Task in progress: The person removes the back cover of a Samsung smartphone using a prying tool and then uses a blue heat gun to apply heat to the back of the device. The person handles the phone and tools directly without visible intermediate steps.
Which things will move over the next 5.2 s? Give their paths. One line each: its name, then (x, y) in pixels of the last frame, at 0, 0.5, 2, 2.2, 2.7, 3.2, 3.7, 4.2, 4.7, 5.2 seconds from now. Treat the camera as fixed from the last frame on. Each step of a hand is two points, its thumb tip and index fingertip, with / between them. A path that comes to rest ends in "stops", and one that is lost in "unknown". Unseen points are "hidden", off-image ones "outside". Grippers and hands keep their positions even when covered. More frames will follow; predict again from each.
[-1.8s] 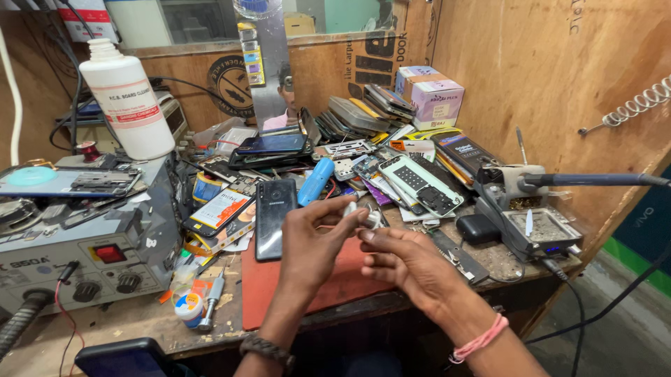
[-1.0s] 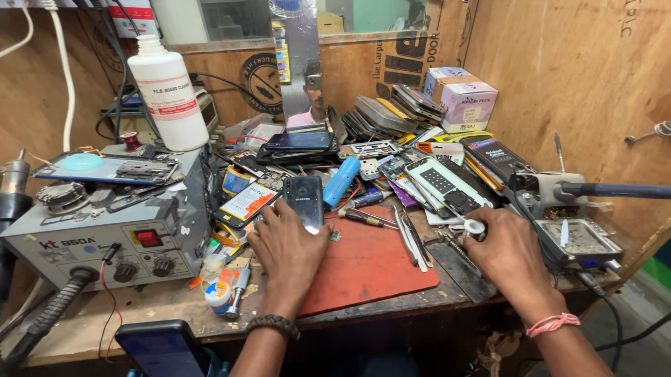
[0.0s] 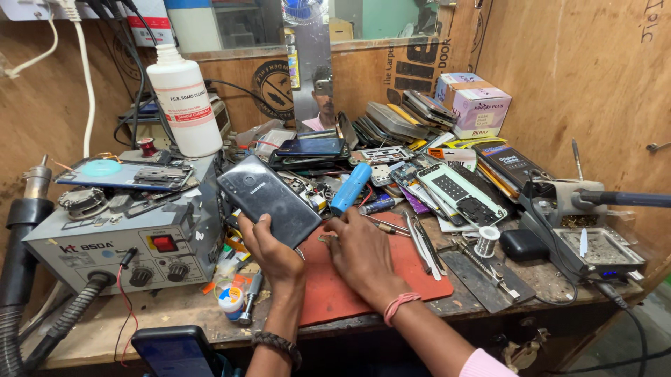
black Samsung smartphone: (269, 201) (263, 201) (343, 228) (344, 233) (343, 232) (339, 232) (336, 232) (342, 235) stops
thin metal prying tool: (301, 253) hidden (374, 230) (376, 231) (376, 232) (381, 238) (379, 243) (381, 235) (355, 266) (352, 265)
left hand: (261, 214)/(264, 195) (259, 218)/(256, 197) (360, 235)/(350, 220) (363, 235)/(353, 224) (359, 230)/(351, 222) (353, 225)/(349, 220) (345, 223)/(343, 222) (337, 230)/(340, 223) (334, 238)/(337, 226) (333, 237)/(336, 226)
right hand: (328, 239)/(328, 229) (300, 251)/(306, 241) (391, 226)/(385, 222) (389, 232)/(384, 229) (387, 240)/(385, 236) (388, 245)/(385, 243) (389, 244)/(386, 242) (393, 238)/(393, 233) (363, 272)/(359, 259) (360, 275)/(356, 261)

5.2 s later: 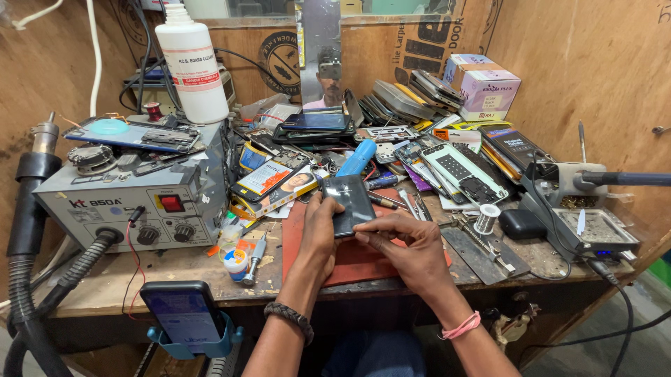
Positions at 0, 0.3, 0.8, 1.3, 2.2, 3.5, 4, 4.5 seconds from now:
thin metal prying tool: (354, 230) (351, 238) (363, 234) (371, 233) (374, 228) (375, 239) (375, 241) (405, 246)
left hand: (336, 206)/(339, 196) (337, 208)/(344, 194) (340, 207)/(349, 195) (341, 207)/(352, 194) (352, 202)/(358, 197) (369, 249)/(365, 236) (360, 254)/(356, 244) (354, 254)/(356, 240)
right hand: (361, 240)/(358, 226) (360, 252)/(354, 240) (375, 249)/(365, 234) (383, 251)/(374, 234) (383, 240)/(381, 233) (387, 253)/(383, 241) (389, 257)/(383, 244) (409, 250)/(411, 240)

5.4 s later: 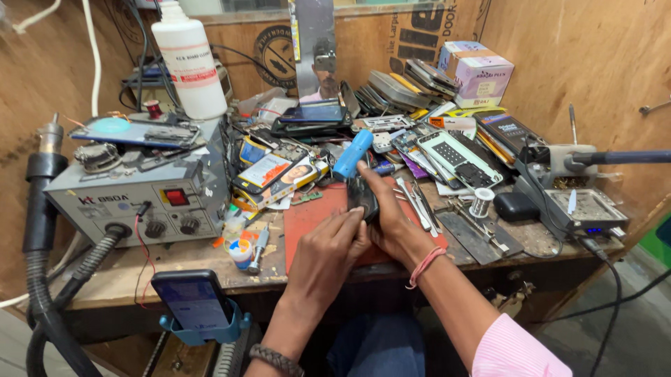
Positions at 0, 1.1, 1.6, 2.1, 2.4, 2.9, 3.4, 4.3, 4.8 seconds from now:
black Samsung smartphone: (362, 197) (363, 194) (373, 186) (386, 174) (387, 175) (386, 173) (390, 175) (378, 179) (383, 173)
left hand: (364, 227)/(359, 210) (367, 232)/(359, 214) (367, 225)/(363, 205) (379, 226)/(376, 194) (379, 220)/(382, 196) (373, 222)/(375, 194) (372, 217)/(373, 199) (350, 200)/(357, 186) (373, 217)/(375, 195)
right hand: (363, 167)/(350, 190) (370, 169)/(353, 195) (394, 164)/(358, 187) (388, 159)/(371, 166) (391, 159)/(369, 178) (384, 164)/(374, 159) (389, 169)/(363, 181) (387, 191)/(366, 188) (384, 202)/(362, 176)

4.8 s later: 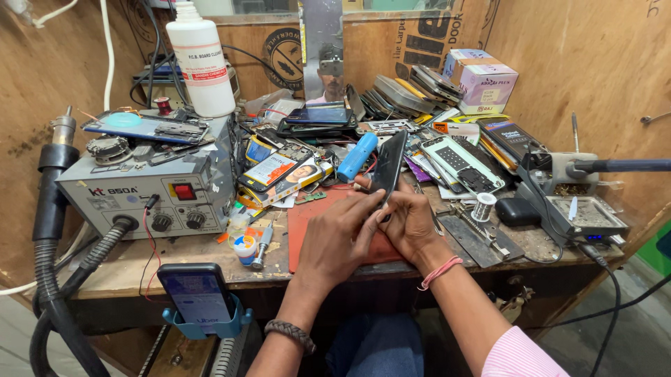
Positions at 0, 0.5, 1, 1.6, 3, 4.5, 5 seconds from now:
black Samsung smartphone: (389, 173) (408, 181) (399, 170) (392, 169) (383, 168) (374, 172) (369, 173)
left hand: (378, 215)/(381, 193) (385, 226)/(388, 205) (379, 220)/(379, 205) (373, 212)/(373, 200) (377, 199)/(377, 179) (372, 193)/(368, 177) (369, 186)/(367, 184)
right hand: (388, 202)/(368, 176) (417, 157)/(392, 163) (397, 164)/(385, 162) (386, 167)/(391, 148) (381, 199)/(367, 160) (362, 207)/(364, 154) (357, 214)/(363, 149)

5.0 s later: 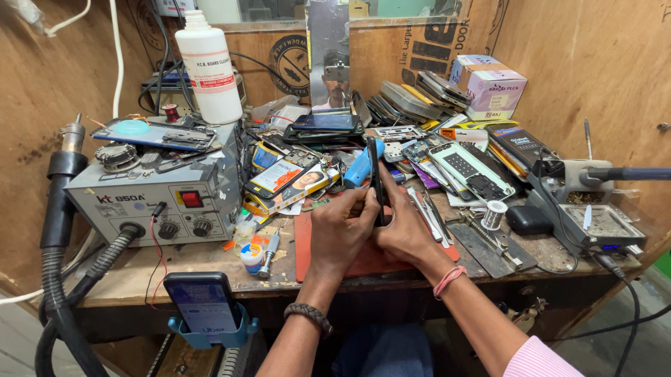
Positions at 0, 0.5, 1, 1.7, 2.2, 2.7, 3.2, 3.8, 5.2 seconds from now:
black Samsung smartphone: (375, 181) (375, 180) (388, 191) (395, 189) (394, 187) (397, 183) (398, 176) (371, 179) (377, 177)
left hand: (375, 194)/(373, 192) (374, 192)/(370, 189) (382, 198)/(383, 175) (388, 203)/(388, 182) (387, 201)/(385, 184) (387, 202)/(389, 181) (377, 196)/(382, 161) (364, 190)/(357, 157) (372, 186)/(371, 177)
right hand: (363, 223)/(369, 157) (369, 226)/(376, 160) (390, 187)/(383, 169) (397, 188)/(388, 179) (395, 188)/(387, 181) (394, 189)/(388, 178) (387, 195)/(398, 154) (365, 203)/(385, 160) (373, 198)/(390, 157)

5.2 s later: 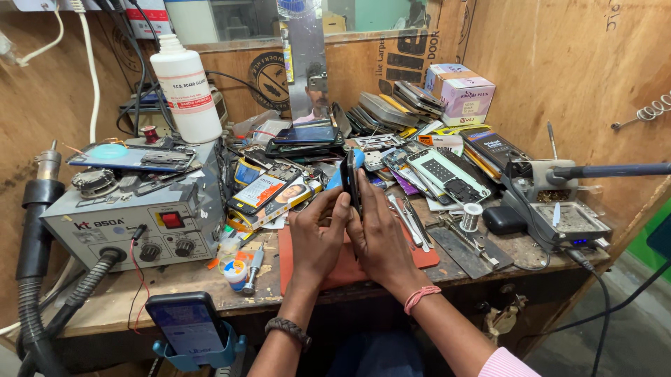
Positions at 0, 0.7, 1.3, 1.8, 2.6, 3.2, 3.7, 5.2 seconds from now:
black Samsung smartphone: (351, 188) (378, 191) (385, 197) (383, 198) (376, 194) (372, 191) stops
left hand: (346, 197)/(346, 188) (386, 233)/(370, 191) (385, 244)/(375, 212) (369, 241)/(372, 205) (365, 233)/(358, 199) (367, 232)/(359, 201) (355, 230)/(358, 200) (346, 219)/(348, 198)
right hand: (348, 209)/(362, 169) (397, 184)/(367, 187) (407, 182)/(381, 184) (405, 183)/(369, 189) (392, 204)/(368, 201) (385, 200)/(353, 199) (378, 197)/(360, 196) (373, 201)/(355, 202)

